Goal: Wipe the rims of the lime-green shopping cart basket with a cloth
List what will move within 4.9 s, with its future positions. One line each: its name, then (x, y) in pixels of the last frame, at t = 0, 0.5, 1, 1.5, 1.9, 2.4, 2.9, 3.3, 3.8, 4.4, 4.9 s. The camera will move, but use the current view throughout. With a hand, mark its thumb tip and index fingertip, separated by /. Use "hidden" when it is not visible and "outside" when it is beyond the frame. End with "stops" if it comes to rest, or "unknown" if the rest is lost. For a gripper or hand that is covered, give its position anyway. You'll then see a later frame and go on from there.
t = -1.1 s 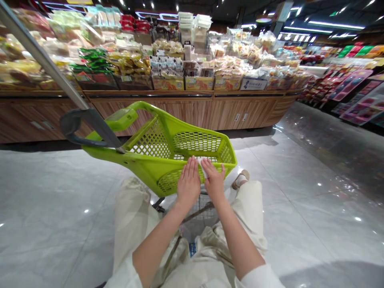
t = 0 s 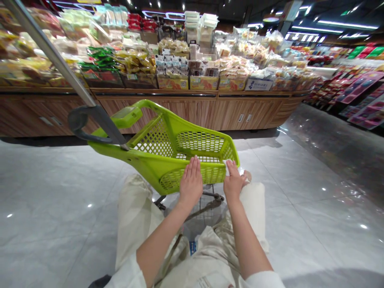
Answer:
small white cloth: (227, 167) (233, 167) (204, 167) (220, 166) (223, 167) (203, 168) (223, 168) (216, 167) (200, 167) (232, 168) (226, 165)
right hand: (228, 177)/(224, 161) (237, 180)/(231, 162) (211, 177)/(200, 161) (224, 178)/(219, 161) (230, 180)/(222, 163) (208, 180)/(199, 162) (225, 180)/(220, 162) (223, 180)/(214, 163) (208, 177)/(200, 161) (233, 178)/(229, 161) (232, 180)/(225, 162)

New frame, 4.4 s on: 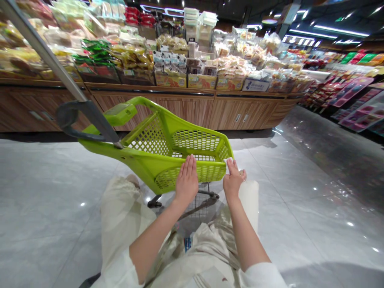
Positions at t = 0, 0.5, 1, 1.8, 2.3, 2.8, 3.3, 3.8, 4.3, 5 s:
small white cloth: (227, 166) (222, 163) (200, 166) (217, 167) (229, 168) (207, 167) (195, 165) (219, 166) (231, 168) (227, 167)
right hand: (228, 176)/(225, 159) (227, 177)/(220, 160) (205, 178)/(196, 160) (219, 177)/(216, 159) (231, 181)/(226, 161) (214, 179)/(205, 160) (203, 176)/(195, 157) (221, 177)/(217, 159) (231, 180)/(228, 160) (227, 179)/(224, 160)

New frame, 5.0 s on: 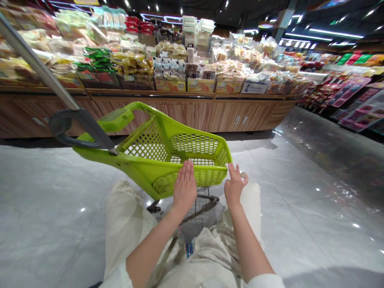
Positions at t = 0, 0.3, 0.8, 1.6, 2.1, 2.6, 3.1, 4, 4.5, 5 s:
lime-green shopping cart: (169, 156) (169, 156) (171, 155) (176, 149) (177, 147) stops
small white cloth: (228, 170) (198, 170) (233, 173) (185, 189) (217, 166) (190, 184) (193, 179) (196, 177) (195, 177) (202, 172)
left hand: (191, 179)/(193, 162) (191, 179)/(193, 162) (192, 177)/(193, 161) (172, 165)/(172, 157) (180, 174)/(180, 163) (183, 191)/(186, 173) (186, 191)/(189, 173) (188, 190)/(191, 172) stops
right hand: (228, 182)/(225, 163) (207, 179)/(196, 163) (236, 182)/(230, 167) (194, 196)/(181, 181) (224, 174)/(213, 160) (201, 191)/(189, 172) (205, 188)/(192, 171) (208, 185)/(196, 168) (207, 186)/(196, 169) (210, 183)/(200, 165)

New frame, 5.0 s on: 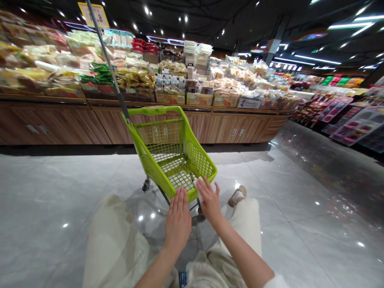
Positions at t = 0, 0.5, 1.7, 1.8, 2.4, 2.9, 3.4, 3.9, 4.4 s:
small white cloth: (199, 187) (198, 187) (200, 186) (215, 177) stops
left hand: (185, 208)/(187, 190) (186, 209)/(187, 190) (185, 211)/(186, 192) (186, 211)/(187, 191) (186, 211)/(188, 192) (189, 211)/(187, 193) stops
right hand: (207, 200)/(197, 180) (207, 200)/(198, 180) (212, 200)/(198, 182) (219, 191)/(209, 173) (217, 191)/(208, 173) (217, 193)/(208, 173) (217, 194)/(208, 174) (222, 190)/(213, 171) (220, 192)/(209, 174)

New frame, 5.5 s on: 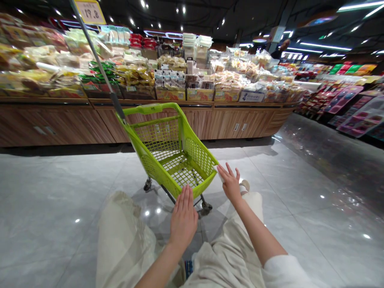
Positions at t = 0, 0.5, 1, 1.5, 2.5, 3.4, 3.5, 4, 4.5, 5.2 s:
small white cloth: (218, 170) (216, 170) (215, 171) (218, 169) (217, 171) (216, 172) (212, 172) (202, 179) (215, 167) (174, 202)
left hand: (192, 206)/(192, 188) (191, 209)/(191, 187) (191, 209)/(191, 188) (191, 209)/(191, 188) (189, 211)/(190, 189) (188, 212)/(188, 190) (189, 212)/(189, 189) (189, 211)/(189, 189) (187, 209)/(189, 188) (135, 199)/(139, 180)
right hand: (226, 185)/(215, 167) (224, 184)/(212, 167) (223, 185)/(211, 168) (224, 184)/(213, 167) (222, 184)/(211, 168) (220, 186)/(209, 170) (217, 187)/(207, 172) (213, 191)/(202, 175) (227, 175)/(212, 168) (187, 213)/(171, 199)

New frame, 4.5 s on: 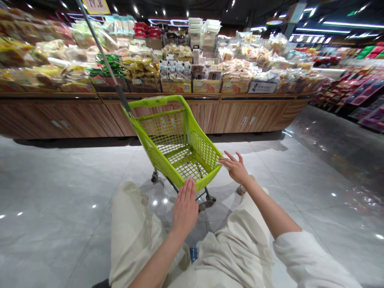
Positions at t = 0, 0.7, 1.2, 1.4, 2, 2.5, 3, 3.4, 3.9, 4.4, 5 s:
lime-green shopping cart: (178, 148) (180, 154) (195, 152) (202, 151) (215, 156) stops
small white cloth: (221, 162) (180, 194) (206, 157) (200, 167) (195, 179) (190, 181) (192, 180) (190, 181) (192, 180) (191, 183) (200, 177)
left hand: (193, 201)/(194, 181) (143, 189)/(146, 172) (164, 192)/(167, 174) (176, 197)/(180, 178) (187, 199)/(187, 178) (187, 200)/(187, 178) (187, 201)/(187, 179) (187, 201)/(188, 180) stops
right hand: (233, 170)/(218, 162) (192, 205)/(177, 191) (215, 167)/(202, 156) (207, 176)/(196, 164) (211, 188)/(197, 174) (204, 189)/(190, 178) (208, 191)/(192, 178) (206, 191)/(192, 177) (206, 193)/(192, 178) (206, 192)/(192, 178) (214, 189)/(200, 176)

